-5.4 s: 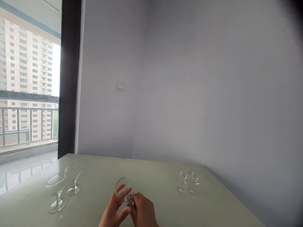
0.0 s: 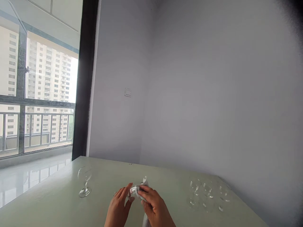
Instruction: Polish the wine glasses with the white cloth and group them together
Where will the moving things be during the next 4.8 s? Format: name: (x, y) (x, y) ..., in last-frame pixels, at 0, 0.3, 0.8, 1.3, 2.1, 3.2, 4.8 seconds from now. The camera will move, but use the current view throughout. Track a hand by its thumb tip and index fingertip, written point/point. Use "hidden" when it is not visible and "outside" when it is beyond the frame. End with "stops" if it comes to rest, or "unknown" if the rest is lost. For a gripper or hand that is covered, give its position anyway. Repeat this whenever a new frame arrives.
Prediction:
clear wine glass: (135, 191) (136, 191) (134, 195) (137, 201) (137, 202) (147, 208) (138, 195)
white cloth: (144, 194) (152, 199) (140, 202) (142, 207) (143, 215) hidden (149, 184)
left hand: (130, 196)/(132, 184) (129, 196)/(131, 186) (127, 198)/(132, 186) (128, 208)/(138, 192) (127, 198)/(137, 188) (140, 209)/(138, 207) (138, 197)/(140, 206)
right hand: (142, 200)/(137, 191) (161, 181)/(156, 179) (141, 216)/(132, 196) (145, 220)/(135, 210) (139, 210)/(135, 204) unknown

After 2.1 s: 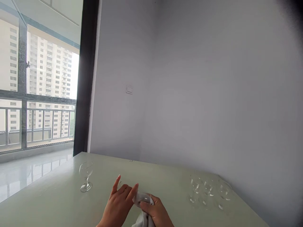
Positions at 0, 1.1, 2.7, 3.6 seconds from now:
clear wine glass: (137, 198) (147, 204) (139, 191) (147, 195)
white cloth: (144, 211) hidden (150, 181) (149, 190)
left hand: (128, 194)/(138, 185) (141, 205)/(139, 203) (138, 193)/(141, 202) (142, 202)/(149, 216)

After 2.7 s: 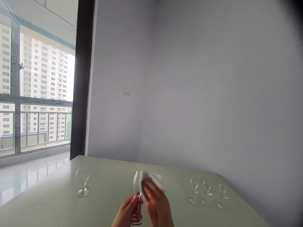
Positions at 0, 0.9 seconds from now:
clear wine glass: (138, 194) (147, 198)
white cloth: (150, 183) (149, 193)
left hand: (138, 196)/(140, 205) (141, 205)/(149, 219)
right hand: (146, 199)/(143, 186) (157, 180)/(142, 190)

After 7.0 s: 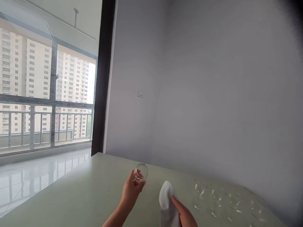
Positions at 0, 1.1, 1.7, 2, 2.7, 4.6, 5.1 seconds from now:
clear wine glass: (140, 175) (148, 193) (156, 194) (159, 202) (167, 200) (153, 187) (170, 203)
white cloth: hidden (154, 196) (161, 211) (168, 210) (179, 212) (171, 178) (173, 188)
left hand: (142, 180)/(140, 174) (145, 196)/(148, 189) (144, 196)/(153, 186) (154, 208)/(158, 194) (159, 208)/(160, 201) (152, 192)/(154, 195) unknown

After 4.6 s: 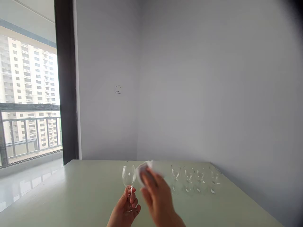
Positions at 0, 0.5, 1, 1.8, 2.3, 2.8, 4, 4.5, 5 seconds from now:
clear wine glass: (129, 185) (141, 196) (138, 191) (134, 185) (119, 186) (115, 186) (111, 189) (109, 190) (118, 193)
white cloth: (146, 172) (148, 180) (142, 186) (133, 195) (131, 201) (127, 205) (134, 212) (142, 214) (131, 220)
right hand: (145, 187)/(143, 172) (145, 195)/(141, 180) unknown

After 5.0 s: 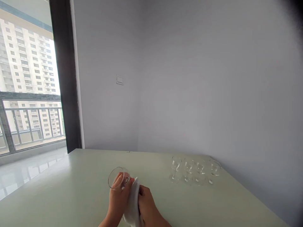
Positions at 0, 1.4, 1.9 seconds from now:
clear wine glass: (121, 180) (222, 177) (231, 179)
right hand: (131, 190)/(127, 196) (215, 179)/(214, 183) (222, 179)/(225, 185)

